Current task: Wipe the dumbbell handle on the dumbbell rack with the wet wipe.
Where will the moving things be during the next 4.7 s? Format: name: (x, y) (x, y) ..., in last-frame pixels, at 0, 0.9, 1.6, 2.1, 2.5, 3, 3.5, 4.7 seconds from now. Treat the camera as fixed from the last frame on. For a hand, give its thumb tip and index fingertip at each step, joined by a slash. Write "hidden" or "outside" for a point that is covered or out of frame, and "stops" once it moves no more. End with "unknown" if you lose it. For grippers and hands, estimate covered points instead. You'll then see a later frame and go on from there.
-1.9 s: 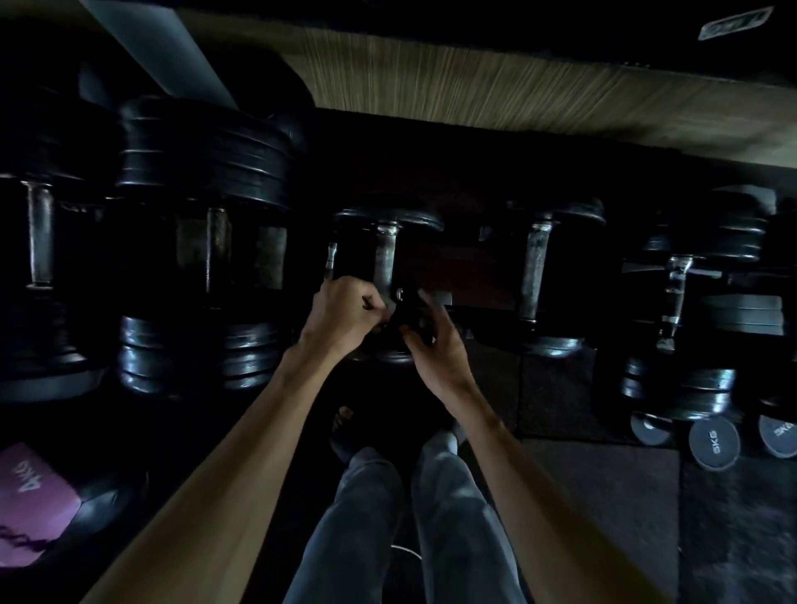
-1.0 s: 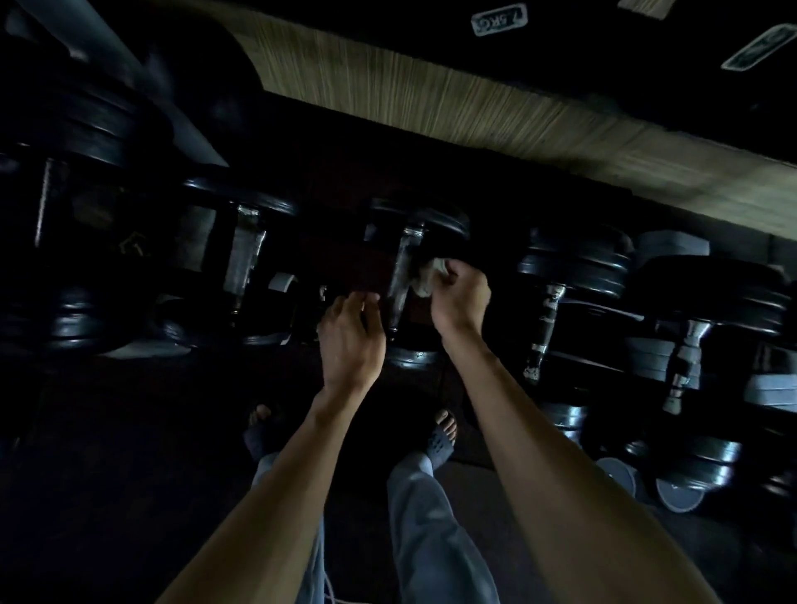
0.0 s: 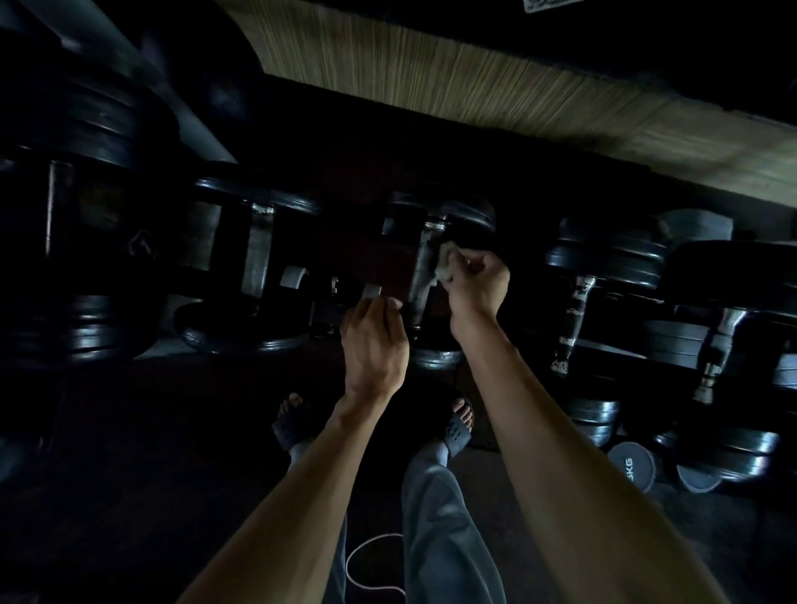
crumpled white wet wipe: (443, 263) (447, 241) (435, 283) (443, 252) (442, 255) (433, 269) (431, 299) (418, 241)
left hand: (384, 315)/(401, 318) (386, 308)/(402, 314) (388, 311)/(404, 319) (388, 307)/(404, 312) (389, 308)/(406, 313) (392, 300)/(402, 310) (425, 300)/(422, 289) (415, 246)/(420, 264)
right hand: (453, 252)/(456, 252) (457, 249)/(437, 256) (445, 273)/(432, 288) (451, 244)/(436, 264) (451, 252)/(435, 267) (440, 268)/(426, 283) (446, 297)/(443, 285) (455, 327)/(432, 340)

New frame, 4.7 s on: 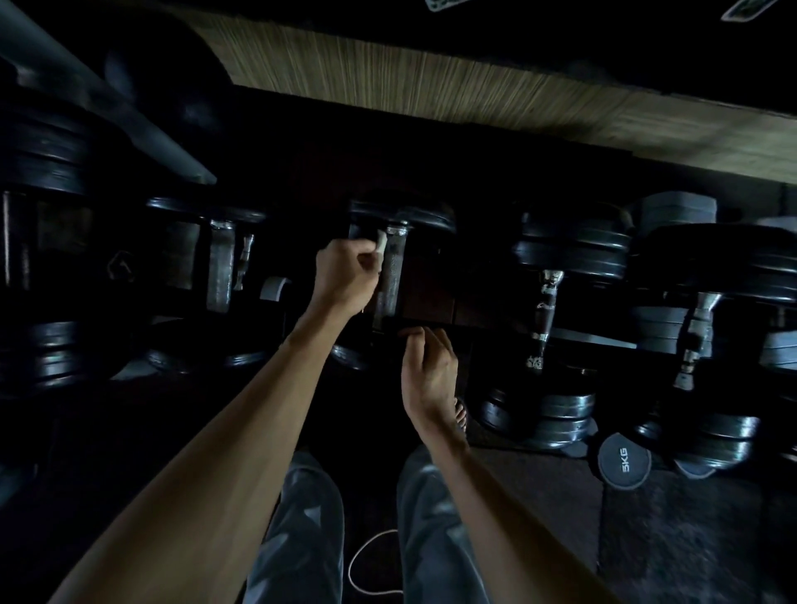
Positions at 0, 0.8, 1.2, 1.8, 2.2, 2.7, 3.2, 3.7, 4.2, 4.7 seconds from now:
crumpled white wet wipe: (379, 247) (384, 248) (388, 256) (403, 288) (401, 238) (406, 273) (396, 327) (497, 352) (574, 305) (576, 287)
left hand: (377, 252)/(382, 270) (389, 258)/(386, 261) (396, 269)/(387, 277) (399, 297)/(387, 299) (400, 252)/(392, 253) (401, 282)/(397, 285) (371, 324)/(381, 331) (496, 345)/(496, 340) (531, 350)/(526, 347) (528, 350)/(525, 348)
right hand: (421, 331)/(401, 345) (421, 331)/(399, 342) (418, 331)/(400, 343) (417, 335)/(399, 347) (415, 336)/(401, 348) (416, 342)/(401, 342) (418, 340)/(411, 329) (498, 353)/(510, 360) (579, 295)/(568, 311) (584, 275)/(570, 298)

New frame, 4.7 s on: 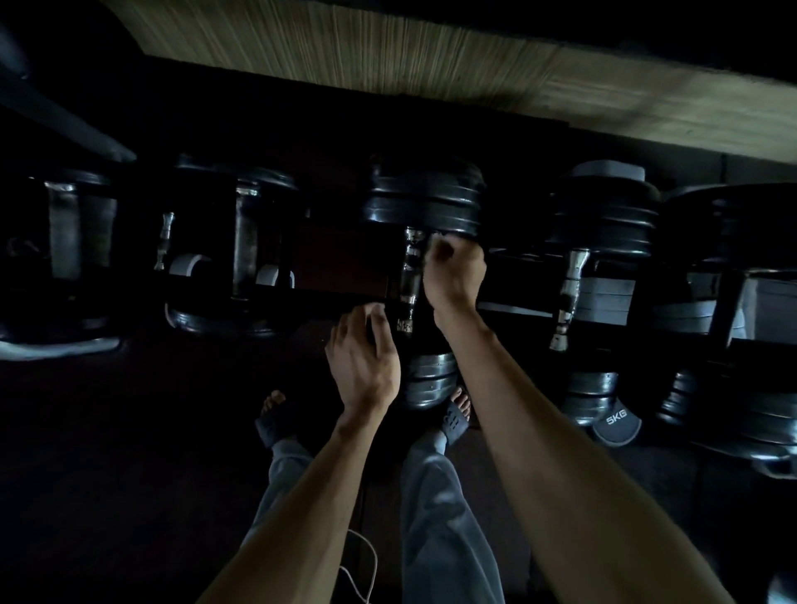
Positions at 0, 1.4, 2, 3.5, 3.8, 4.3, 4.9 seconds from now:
crumpled white wet wipe: (433, 245) (426, 264) (419, 306) (397, 281) (394, 303) (406, 322) (418, 259)
left hand: (371, 307)/(386, 309) (375, 313)/(388, 311) (407, 310)/(394, 303) (404, 273)/(398, 285) (405, 306)/(404, 305) (397, 326)/(399, 317) (361, 328)/(378, 318)
right hand: (441, 233)/(427, 257) (437, 263)/(425, 285) (436, 316)/(429, 307) (438, 332)/(417, 338) (438, 335)/(420, 339) (413, 327)/(422, 324) (416, 278)/(415, 271)

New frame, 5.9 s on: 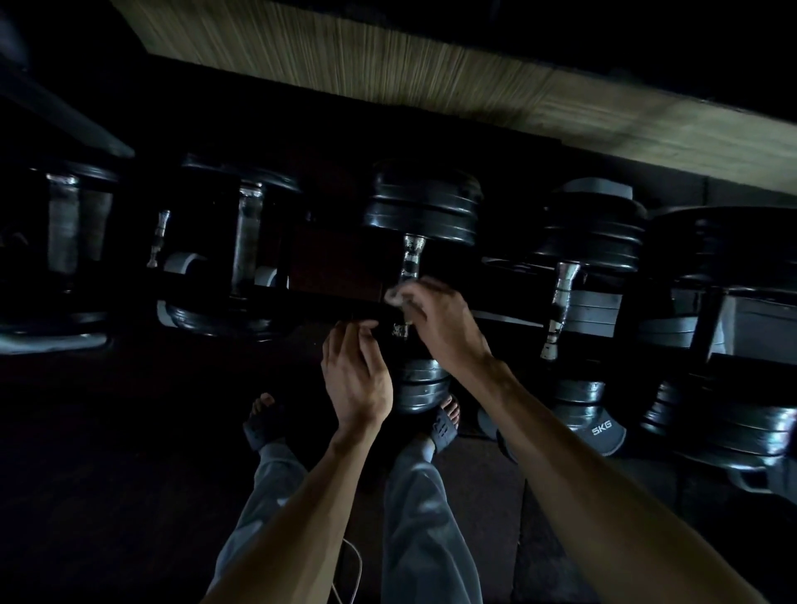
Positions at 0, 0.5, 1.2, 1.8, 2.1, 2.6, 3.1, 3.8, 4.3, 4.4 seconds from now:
crumpled white wet wipe: (395, 295) (429, 258) (415, 320) (405, 269) (390, 296) (388, 305) (412, 322) (555, 363) (609, 307) (607, 293)
left hand: (359, 333)/(380, 328) (360, 333)/(379, 327) (360, 334)/(380, 329) (361, 334)/(381, 328) (361, 334)/(382, 329) (359, 333)/(380, 332) (366, 330)/(372, 325) (547, 355)/(545, 340) (547, 347)/(545, 344) (551, 353)/(543, 350)
right hand: (404, 302)/(395, 297) (433, 276)/(433, 269) (411, 316)/(412, 321) (407, 282)/(401, 264) (393, 309)/(385, 299) (396, 307)/(389, 301) (417, 314)/(411, 313) (557, 350)/(552, 343) (620, 295)/(613, 295) (622, 287)/(610, 286)

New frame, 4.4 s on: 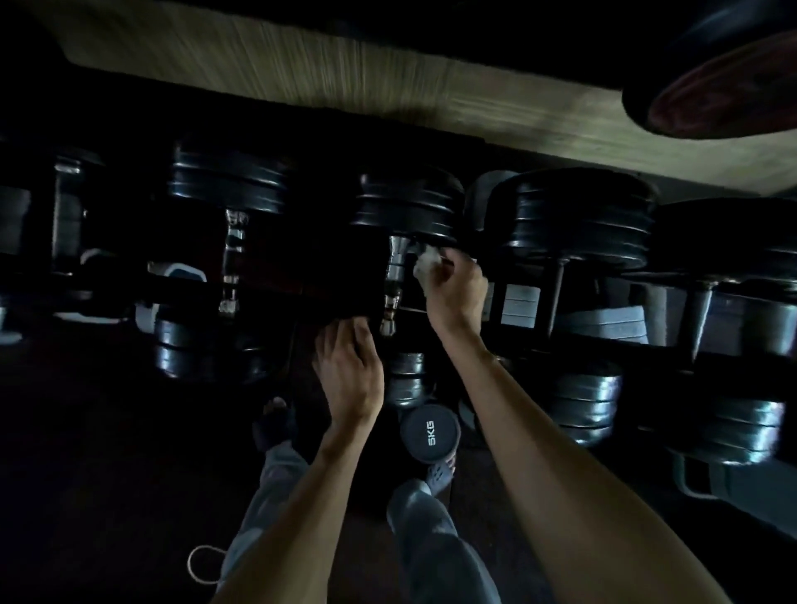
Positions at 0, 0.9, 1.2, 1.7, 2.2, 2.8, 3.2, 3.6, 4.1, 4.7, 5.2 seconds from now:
crumpled white wet wipe: (427, 264) (402, 314) (400, 269) (397, 274) (390, 296) (390, 315) (370, 298) (386, 268) (386, 294) (384, 318) (385, 267)
left hand: (358, 322)/(369, 324) (354, 328)/(371, 329) (354, 327)/(372, 328) (355, 328)/(372, 329) (354, 328)/(373, 329) (377, 324)/(368, 292) (377, 298)/(356, 298) (389, 270)/(387, 262) (391, 291)/(382, 289) (383, 319)/(379, 315) (392, 274)/(380, 271)
right hand: (438, 256)/(433, 257) (405, 303)/(398, 316) (390, 280)/(390, 281) (397, 273)/(398, 277) (386, 301)/(385, 304) (390, 312)/(389, 305) (407, 314)/(412, 298) (416, 328)/(403, 342) stops

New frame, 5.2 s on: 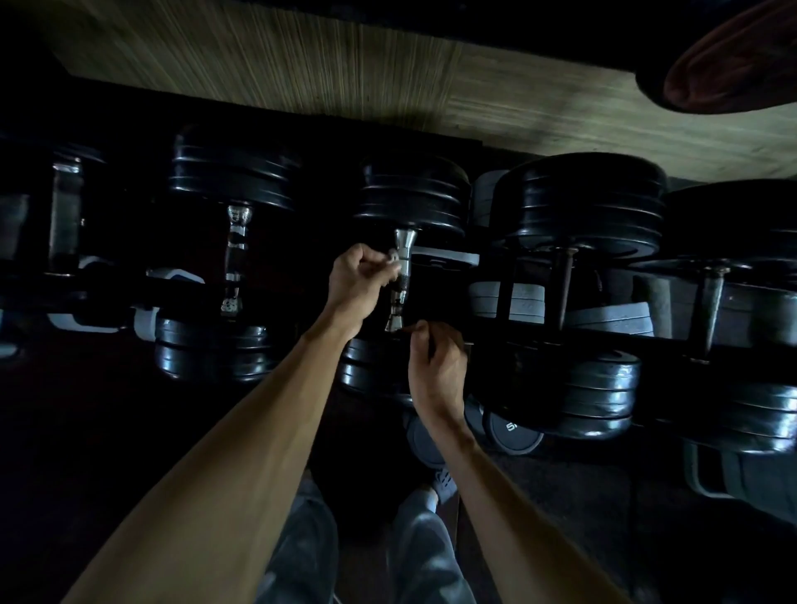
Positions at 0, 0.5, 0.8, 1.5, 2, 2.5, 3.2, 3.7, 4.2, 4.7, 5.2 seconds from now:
crumpled white wet wipe: (391, 260) (395, 273) (397, 315) (521, 310) (600, 291) (570, 312) (585, 275) (572, 294) (566, 316) (597, 318) (560, 258)
left hand: (399, 267)/(386, 264) (398, 272)/(396, 276) (399, 314)/(402, 314) (480, 323)/(486, 314) (561, 309)/(545, 310) (554, 310)/(548, 321) (551, 312)/(549, 322) (552, 312)/(550, 326) (553, 312)/(550, 324) (582, 317)/(575, 306) (567, 256)/(556, 259)
right hand: (427, 323)/(411, 339) (422, 326)/(411, 346) (415, 324)/(423, 285) (537, 304)/(539, 288) (611, 289)/(602, 282) (578, 322)/(569, 332) (582, 261)/(585, 281) (572, 284)/(578, 301) (581, 296)/(581, 311) (595, 319)/(597, 303) (628, 320)/(602, 331)

